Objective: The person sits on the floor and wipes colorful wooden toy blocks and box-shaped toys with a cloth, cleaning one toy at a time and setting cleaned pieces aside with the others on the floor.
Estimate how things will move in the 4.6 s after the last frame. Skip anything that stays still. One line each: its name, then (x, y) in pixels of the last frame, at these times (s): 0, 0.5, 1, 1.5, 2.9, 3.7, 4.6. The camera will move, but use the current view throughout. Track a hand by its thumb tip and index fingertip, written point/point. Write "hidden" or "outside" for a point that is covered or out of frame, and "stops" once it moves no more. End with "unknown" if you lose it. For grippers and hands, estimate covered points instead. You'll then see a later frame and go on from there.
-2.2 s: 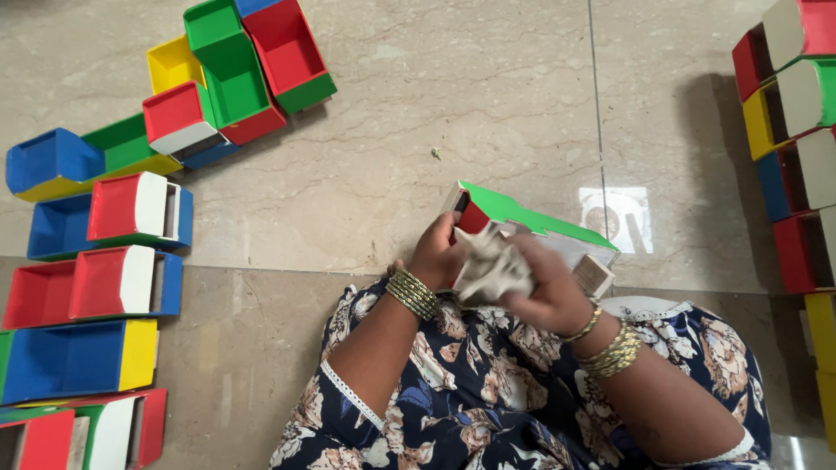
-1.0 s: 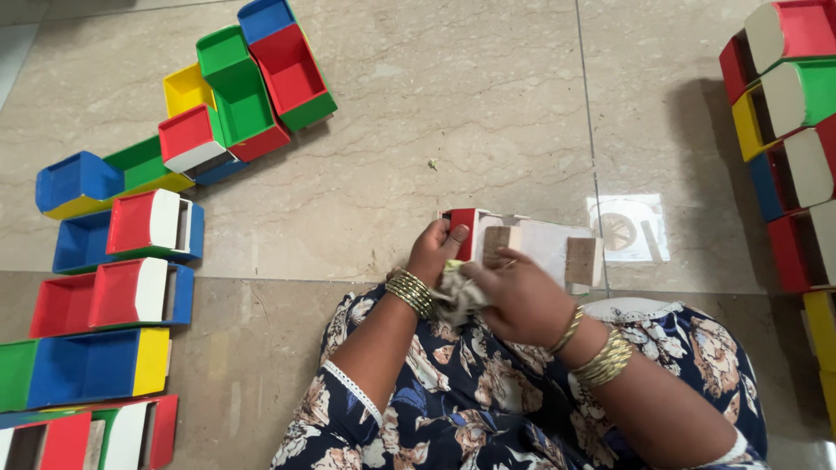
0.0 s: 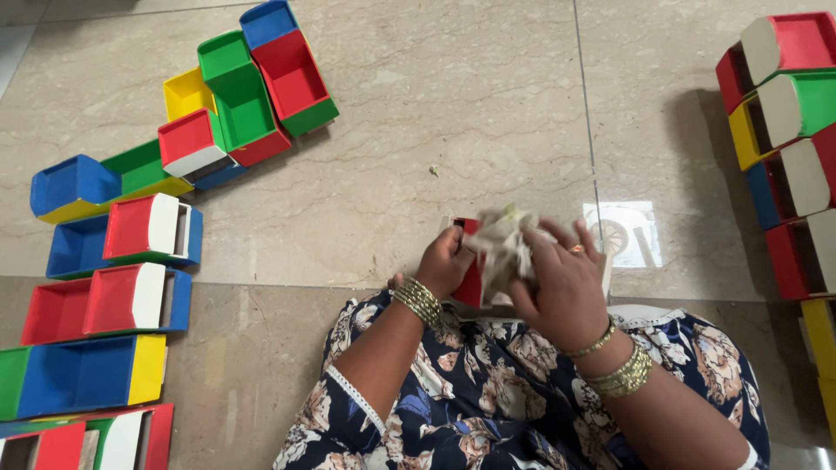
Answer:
crumpled beige cloth: (504, 245) (480, 288) (496, 255) (514, 240) (529, 227) (548, 223) (640, 206)
green-sided wooden toy truck with red front: (525, 268) (527, 255) (501, 265) (502, 263) (514, 266) (513, 264) (522, 267)
left hand: (478, 250)/(477, 239) (465, 230)/(464, 236) (461, 225)/(460, 231) (470, 231)/(464, 234) (476, 234)/(471, 234) (479, 234)/(475, 228) (481, 241)/(475, 232)
right hand: (515, 275)/(516, 236) (502, 303)/(488, 269) (525, 262)/(505, 232) (543, 250)/(519, 221) (535, 252)/(537, 237) (557, 246)/(554, 225) (609, 215)/(624, 196)

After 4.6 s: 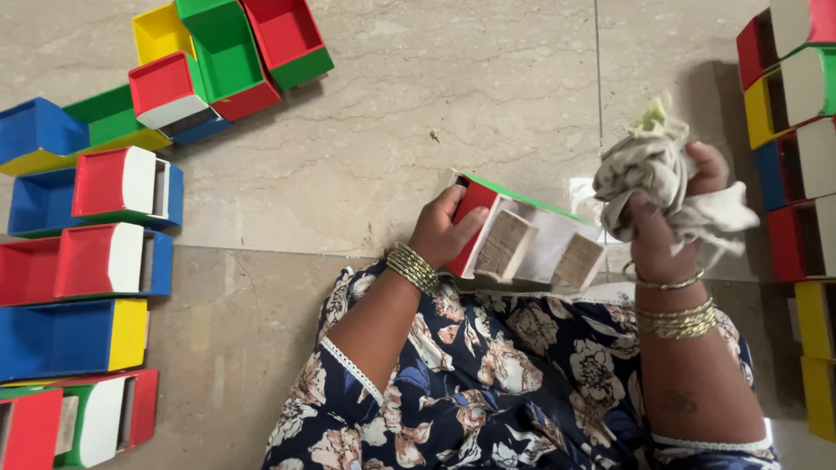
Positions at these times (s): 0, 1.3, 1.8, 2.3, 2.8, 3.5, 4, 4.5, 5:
crumpled beige cloth: (657, 180) (480, 297) (474, 241) (509, 260) (499, 270) (581, 258) stops
green-sided wooden toy truck with red front: (525, 239) (522, 230) (516, 225) (511, 225) (509, 227) (456, 180) (521, 195) (510, 194) (507, 203)
left hand: (485, 211)/(478, 201) (469, 196)/(468, 195) (456, 186)/(460, 199) (459, 189)/(460, 192) (463, 194)/(462, 196) (456, 204)/(439, 192) (485, 244)/(478, 209) (448, 248)/(441, 221) (430, 246)/(431, 182)
right hand: (624, 188)/(641, 169) (493, 322)/(473, 309) (468, 291)/(448, 252) (510, 278)/(505, 245) (488, 258)/(498, 227) (565, 244)/(576, 221) (505, 267)/(517, 226) (561, 262)/(570, 181) (549, 229)/(576, 183)

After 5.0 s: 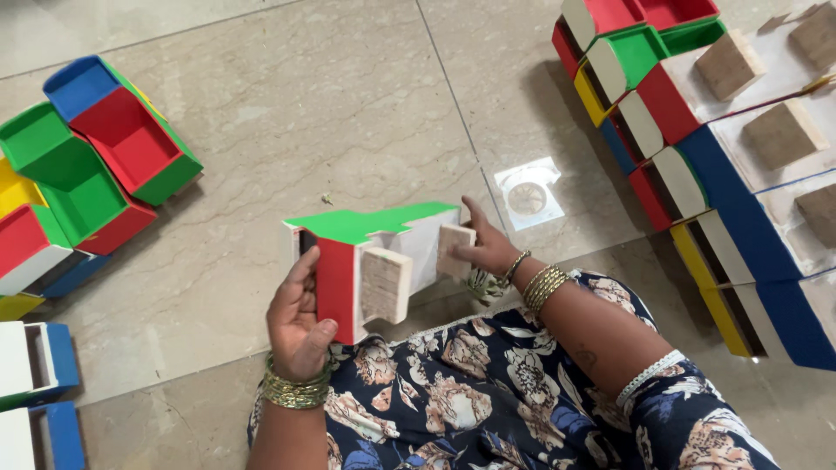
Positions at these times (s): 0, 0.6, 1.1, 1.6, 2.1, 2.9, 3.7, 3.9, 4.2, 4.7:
crumpled beige cloth: (486, 285) (486, 285) (486, 285) (486, 285) (486, 285) (486, 285) (486, 285) (476, 271) (480, 270) (469, 272)
green-sided wooden toy truck with red front: (379, 261) (394, 199) (360, 229) (444, 173) outside (675, 29) (636, 30) (636, 30) hidden hidden
left hand: (328, 322)/(311, 259) (369, 250)/(311, 236) (378, 258)/(360, 253) (357, 246)/(370, 239) (388, 269)/(387, 265) (390, 285)/(386, 278) (400, 275)/(389, 262) (415, 268)/(402, 252) (387, 266)/(367, 236) outside
right hand: (457, 250)/(467, 199) (464, 234)/(472, 222) (422, 302)/(439, 240) (489, 230)/(495, 206) (707, 7)/outside (697, 41)/(716, 32) (524, 314)/(513, 283) (500, 295)/(496, 266) (494, 273)/(478, 247) (483, 276)/(478, 266)

